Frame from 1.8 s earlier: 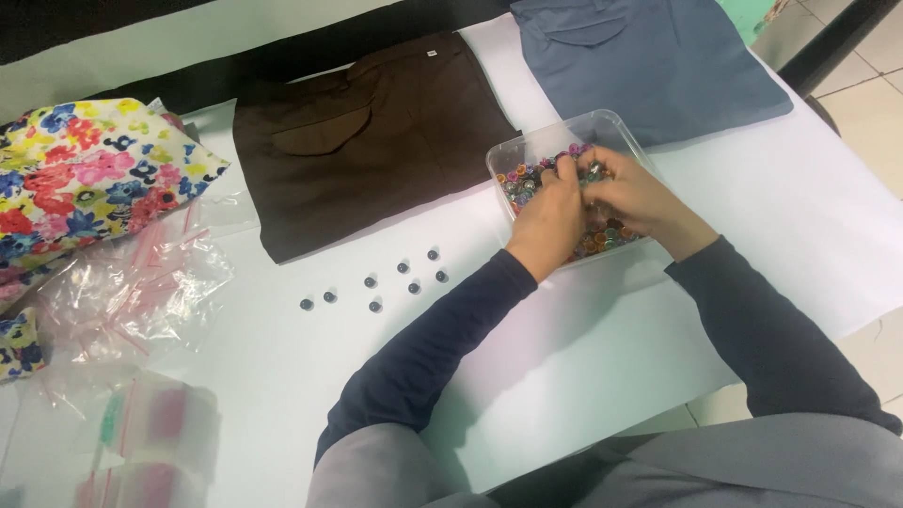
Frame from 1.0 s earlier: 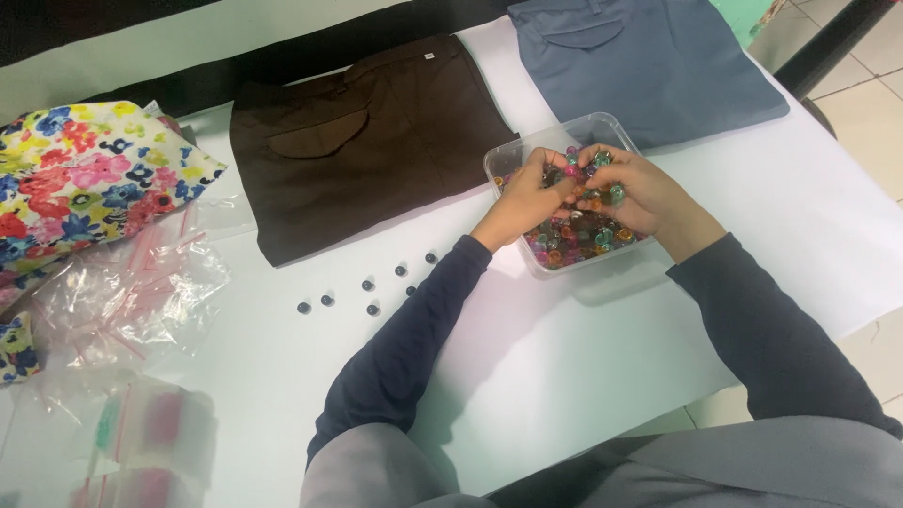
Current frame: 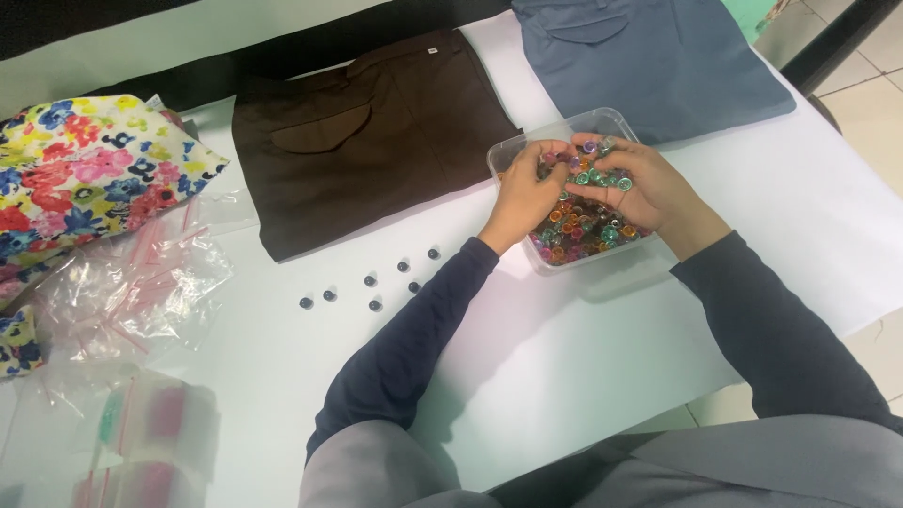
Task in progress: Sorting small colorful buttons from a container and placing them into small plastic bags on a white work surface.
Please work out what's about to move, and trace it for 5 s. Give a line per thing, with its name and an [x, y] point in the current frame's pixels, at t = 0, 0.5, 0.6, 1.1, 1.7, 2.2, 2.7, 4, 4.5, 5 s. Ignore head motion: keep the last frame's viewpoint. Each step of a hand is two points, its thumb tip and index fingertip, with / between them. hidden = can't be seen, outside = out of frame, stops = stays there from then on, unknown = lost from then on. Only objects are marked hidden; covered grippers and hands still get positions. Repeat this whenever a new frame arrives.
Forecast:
black button: hidden hidden hidden hidden hidden hidden hidden [485, 193] [319, 311] [339, 313]
left hand: [568, 163]/[568, 146] [556, 152]/[557, 139] [553, 147]/[556, 138] [595, 204]/[571, 161] [574, 227]/[573, 204] [566, 197]/[570, 191] [574, 194]/[570, 175] [482, 193]/[483, 195] [328, 314]/[323, 297] [342, 317]/[350, 306]
right hand: [593, 163]/[573, 137] [621, 123]/[575, 137] [624, 121]/[575, 137] [585, 162]/[573, 161] [600, 253]/[577, 213] [588, 216]/[584, 199] [587, 202]/[574, 189] [489, 204]/[492, 186] [372, 297]/[363, 282] [399, 287]/[396, 287]

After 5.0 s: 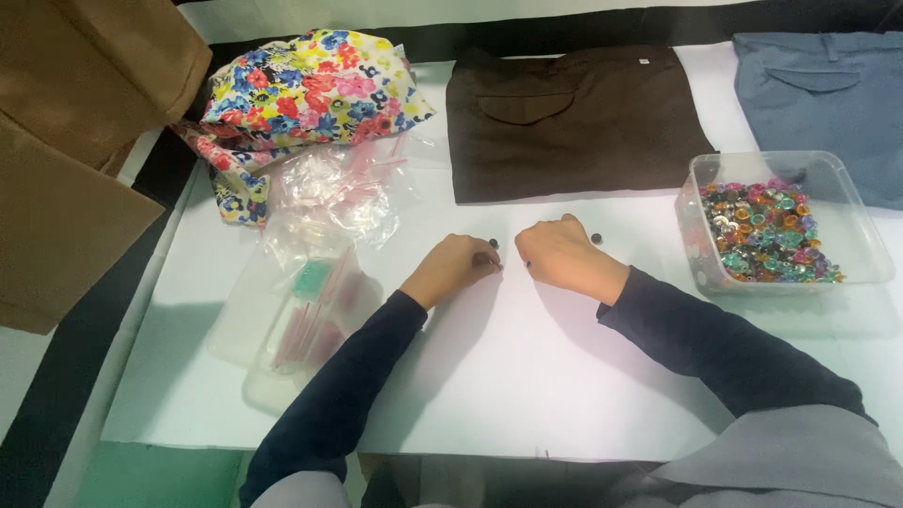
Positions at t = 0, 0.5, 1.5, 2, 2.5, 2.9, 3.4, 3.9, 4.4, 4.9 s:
handful of colorful buttons: hidden hidden hidden [774, 254] [754, 249] [740, 245] [776, 227] [783, 232] [792, 229] [792, 230]
left hand: [491, 270]/[499, 264] [493, 268]/[501, 261] [696, 232]/[705, 205] [716, 262]/[719, 230] [708, 251]/[720, 223] [709, 237]/[701, 229] [759, 216]/[741, 199] [755, 220]/[747, 187] [771, 227]/[780, 199] [769, 235]/[774, 222]
right hand: [540, 264]/[535, 264] [541, 264]/[532, 261] [712, 210]/[708, 199] [748, 291]/[748, 232] [732, 280]/[730, 239] [752, 254]/[742, 213] [763, 229]/[753, 213] [782, 226]/[762, 204] [782, 224]/[766, 206] [787, 223]/[771, 204]

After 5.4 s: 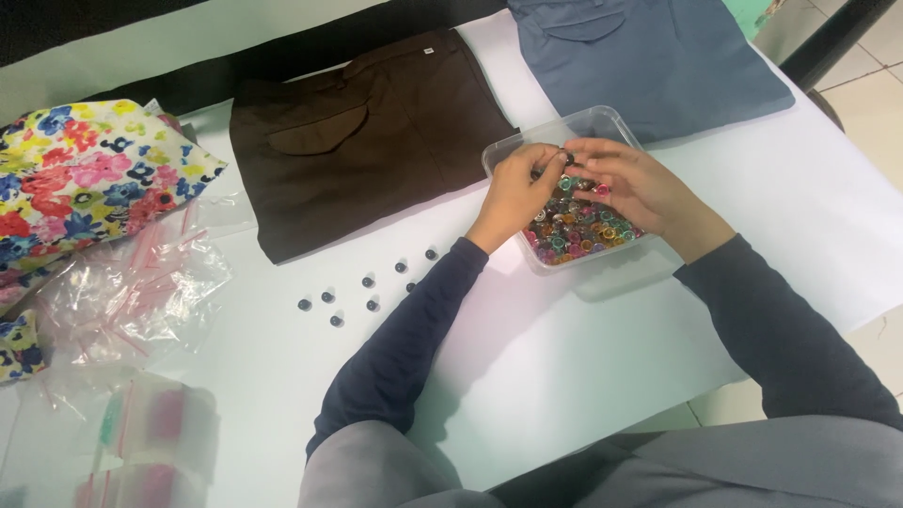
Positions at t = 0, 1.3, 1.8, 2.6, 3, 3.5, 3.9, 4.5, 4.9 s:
black button: [336, 320] [336, 320] [336, 320] [336, 320] [322, 305] stops
black button: [564, 157] [565, 154] [394, 210] [301, 322] [302, 318] [298, 323] [298, 323] [297, 322] [292, 316]
black button: [303, 303] [303, 303] [303, 303] [303, 303] [303, 303] [271, 309] [235, 316] [164, 358] [54, 424]
left hand: [562, 158]/[565, 161] [563, 161]/[564, 147] [390, 219]/[391, 212] [295, 323]/[303, 314] [292, 323]/[303, 311] [288, 297]/[283, 278] [291, 299]/[290, 290] [301, 332]/[299, 316] [295, 328]/[295, 309]
right hand: [585, 164]/[566, 145] [567, 165]/[566, 157] [399, 223]/[398, 214] [335, 303]/[329, 301] [326, 308]/[317, 304] [307, 294]/[304, 285] [308, 295]/[305, 288] [350, 307]/[352, 298] [363, 298]/[357, 290]

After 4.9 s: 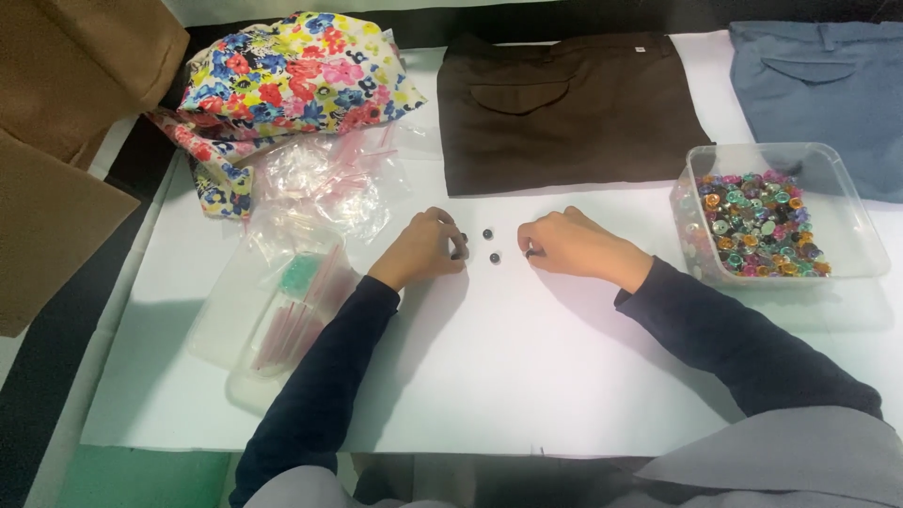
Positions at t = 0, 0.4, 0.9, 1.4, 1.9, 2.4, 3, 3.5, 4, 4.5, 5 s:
small clear plastic bag: hidden hidden hidden hidden hidden hidden hidden hidden [397, 191] [424, 194] [530, 145]
black button: [494, 258] [493, 258] [489, 256] [527, 258] [495, 257] stops
black button: [457, 255] hidden hidden hidden [491, 256] [490, 257] [457, 260] stops
left hand: [461, 265]/[463, 250] [492, 266]/[486, 251] [493, 261]/[489, 245] [481, 242]/[491, 236] [490, 239]/[497, 230] [486, 263]/[490, 253] [441, 209]/[438, 189] [401, 252]/[388, 226] [402, 245]/[402, 240] [424, 219]/[409, 172] [514, 157]/[520, 153]
right hand: [536, 260]/[528, 252] [527, 239]/[521, 234] [524, 240]/[519, 230] [537, 263]/[528, 259] [539, 251]/[533, 244] [570, 261]/[561, 253] [492, 220]/[493, 207] [400, 239]/[386, 204] [418, 226]/[413, 209] [437, 190]/[437, 187] [542, 126]/[541, 108]

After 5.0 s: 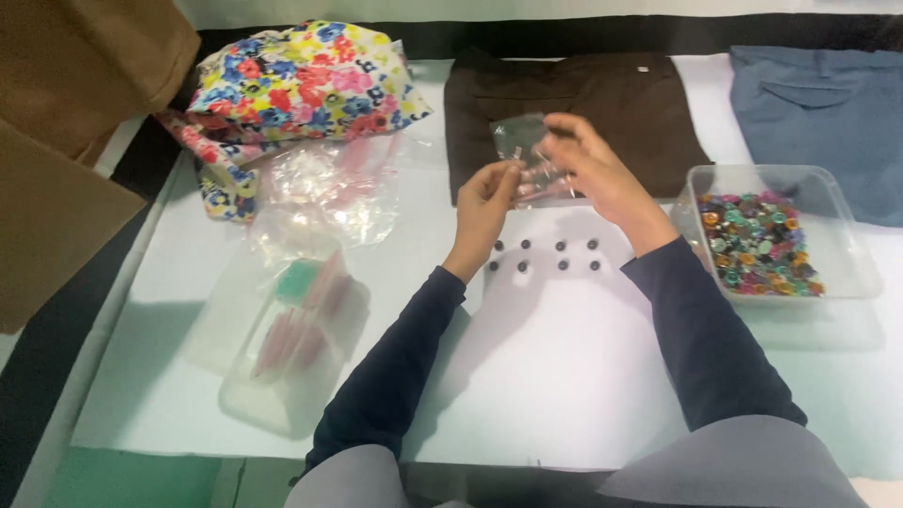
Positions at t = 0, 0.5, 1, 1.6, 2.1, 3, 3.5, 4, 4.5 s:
small clear plastic bag: [533, 158] [526, 148] [531, 202] [496, 210] [492, 202] [491, 196] [490, 194] [491, 188] [494, 186]
left hand: [517, 169]/[523, 165] [536, 174]/[532, 167] [548, 242]/[537, 168] [514, 231]/[495, 184] [511, 227]/[490, 177] [509, 218]/[493, 170] [508, 212]/[485, 168] [508, 209]/[485, 158] [507, 205]/[487, 158]
right hand: [546, 140]/[546, 122] [563, 170]/[553, 176] [539, 191]/[546, 205] [503, 196]/[504, 199] [500, 209]/[503, 213] [505, 190]/[509, 201] [508, 189]/[500, 181] [504, 190]/[501, 160] [510, 185]/[505, 176]

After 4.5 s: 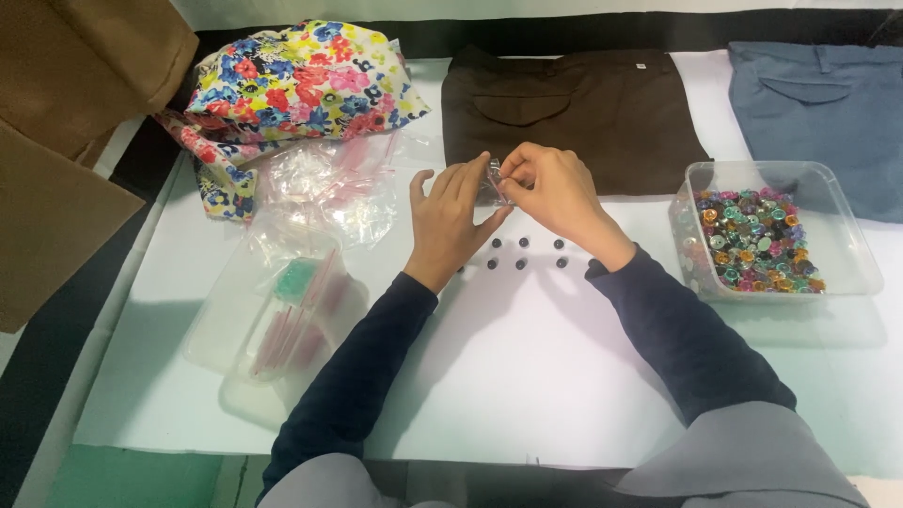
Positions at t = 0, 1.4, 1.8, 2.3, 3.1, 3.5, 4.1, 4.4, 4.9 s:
small clear plastic bag: [494, 186] [491, 189] [490, 188] [495, 183] [486, 181] [482, 188] [469, 194] [448, 187] [435, 183]
left hand: [507, 206]/[487, 158] [478, 167]/[481, 156] [484, 168]/[486, 155] [525, 226]/[503, 147] [507, 204]/[486, 152] [492, 205]/[485, 158] [496, 220]/[475, 173] [471, 205]/[454, 168] [465, 200]/[441, 174]
right hand: [510, 185]/[505, 176] [500, 166]/[501, 172] [500, 176]/[497, 181] [501, 189]/[504, 188] [500, 163]/[494, 187] [489, 184]/[478, 195] [482, 195]/[475, 213] [498, 165]/[482, 168] [458, 278]/[455, 278]

